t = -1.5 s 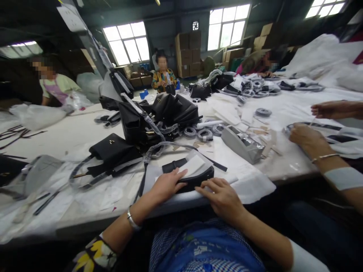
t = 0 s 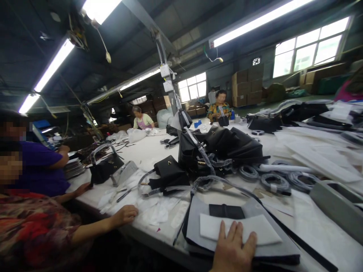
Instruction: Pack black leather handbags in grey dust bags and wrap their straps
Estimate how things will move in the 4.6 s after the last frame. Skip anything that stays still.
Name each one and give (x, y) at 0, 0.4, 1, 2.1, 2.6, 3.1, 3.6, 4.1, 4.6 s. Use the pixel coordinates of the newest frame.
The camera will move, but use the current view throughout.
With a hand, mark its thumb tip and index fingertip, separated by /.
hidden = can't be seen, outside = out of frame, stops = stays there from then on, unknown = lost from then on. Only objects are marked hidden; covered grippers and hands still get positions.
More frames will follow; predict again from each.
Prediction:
black handbag with grey wrap and white foam pad: (235, 230) (232, 228) (219, 226) (215, 220) (213, 215) (213, 217) (222, 227) (226, 228) (217, 220)
clear plastic wrapping strip: hidden hidden hidden outside outside outside (248, 207) (250, 200) (242, 190)
left hand: (257, 253)/(255, 234) (252, 255)/(253, 233) (230, 245)/(244, 229) (224, 236)/(233, 214) (221, 230)/(226, 207) (221, 233)/(232, 214) (240, 252)/(253, 242) (243, 257)/(258, 249) (226, 240)/(244, 236)

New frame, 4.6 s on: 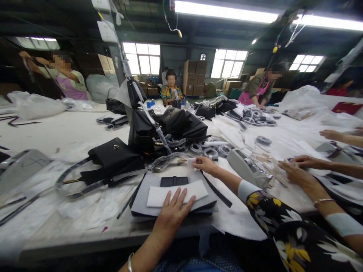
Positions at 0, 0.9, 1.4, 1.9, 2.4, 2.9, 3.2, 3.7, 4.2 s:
clear plastic wrapping strip: (193, 163) (192, 180) (192, 180) (192, 178) (192, 181) (211, 228) (211, 237) (211, 252) (207, 211)
left hand: (182, 206)/(195, 198) (186, 209)/(193, 196) (191, 215)/(200, 197) stops

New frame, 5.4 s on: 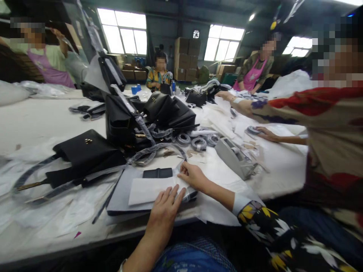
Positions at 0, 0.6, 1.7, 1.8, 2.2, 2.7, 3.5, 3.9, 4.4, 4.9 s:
piece of clear tape: hidden hidden (260, 165) (259, 165) (258, 174) (179, 179) (175, 176) (174, 173) (175, 174) hidden
left hand: (169, 204)/(183, 191) (166, 203)/(184, 191) (165, 203)/(183, 191) (165, 203)/(183, 191) (168, 204)/(184, 191) (170, 203)/(183, 191) (175, 203)/(183, 190) (174, 203)/(182, 190) (170, 203)/(182, 190) (152, 208)/(164, 193)
right hand: (177, 177)/(179, 173) (239, 153)/(246, 159) (257, 171)/(255, 175) (256, 171)/(254, 174) (264, 180)/(257, 179) (185, 188)/(187, 187) (176, 182)/(173, 171) (172, 174)/(173, 168) (173, 170)/(169, 168) (184, 201)/(172, 188)

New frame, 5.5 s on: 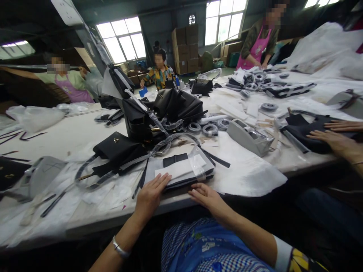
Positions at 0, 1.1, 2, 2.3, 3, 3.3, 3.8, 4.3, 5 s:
black handbag with grey wrap and white foam pad: (179, 167) (176, 160) (177, 156) (176, 156) (180, 157) (187, 166) (186, 176) stops
clear plastic wrapping strip: (197, 165) (192, 147) (193, 143) (191, 143) (196, 142) (208, 158) hidden hidden (215, 166)
clear plastic wrapping strip: hidden hidden (205, 219) (199, 207) (180, 211) (182, 188) (169, 164) (161, 151) (160, 155)
left hand: (159, 188)/(170, 176) (166, 183)/(166, 169) (168, 177)/(167, 163) (166, 177)/(166, 163) (169, 178)/(173, 165) (178, 191)/(186, 181) (182, 197)/(191, 189) stops
right hand: (193, 191)/(192, 188) (180, 186)/(176, 174) (200, 195)/(196, 191) (189, 186)/(191, 167) (176, 205)/(171, 185) (185, 186)/(179, 184) unknown

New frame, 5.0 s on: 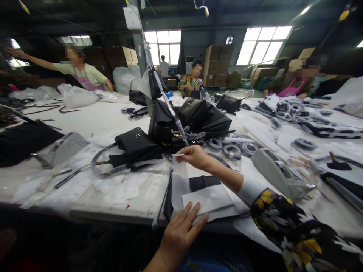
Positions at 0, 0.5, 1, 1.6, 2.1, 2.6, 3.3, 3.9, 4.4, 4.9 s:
clear plastic wrapping strip: (239, 198) (235, 194) (235, 193) (233, 189) (235, 191) (234, 191) (235, 191) (235, 190) (233, 189) (228, 185)
clear plastic wrapping strip: (179, 165) (191, 215) (192, 207) (191, 210) (197, 248) (199, 243) (196, 238) (199, 263) (193, 208) (189, 199)
left hand: (196, 223)/(207, 216) (198, 226)/(201, 219) (190, 224)/(192, 213) (189, 220)/(199, 209) (189, 217)/(199, 208) (191, 218)/(200, 208) (187, 220)/(197, 211) (187, 220)/(197, 211) (187, 219)/(193, 215) (185, 217)/(191, 211)
right hand: (176, 157)/(175, 160) (197, 212)/(185, 211) (204, 225)/(193, 219) (203, 246)/(199, 232) (198, 264)/(202, 270) (208, 234)/(204, 226) (211, 233)/(199, 225) (201, 253)/(191, 249) (196, 206)/(189, 207) (188, 195)/(190, 192)

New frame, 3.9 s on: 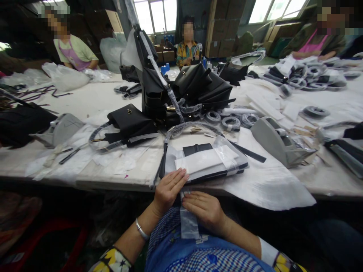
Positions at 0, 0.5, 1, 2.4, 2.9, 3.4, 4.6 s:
black handbag with grey wrap and white foam pad: (202, 161) (200, 159) (196, 160) hidden hidden (199, 162) (192, 160)
clear plastic wrapping strip: (227, 156) (225, 156) (220, 152) hidden hidden (227, 155) (218, 158)
clear plastic wrapping strip: (188, 215) (185, 174) (182, 167) hidden hidden (183, 166) (181, 169)
piece of clear tape: hidden hidden hidden (305, 133) (312, 158) (307, 164) (181, 161)
right hand: (191, 209)/(182, 206) (187, 171)/(180, 172) (182, 165)/(184, 162) (303, 127)/(307, 134) (314, 159)/(308, 165) (315, 173)/(301, 169) (179, 163)/(182, 154)

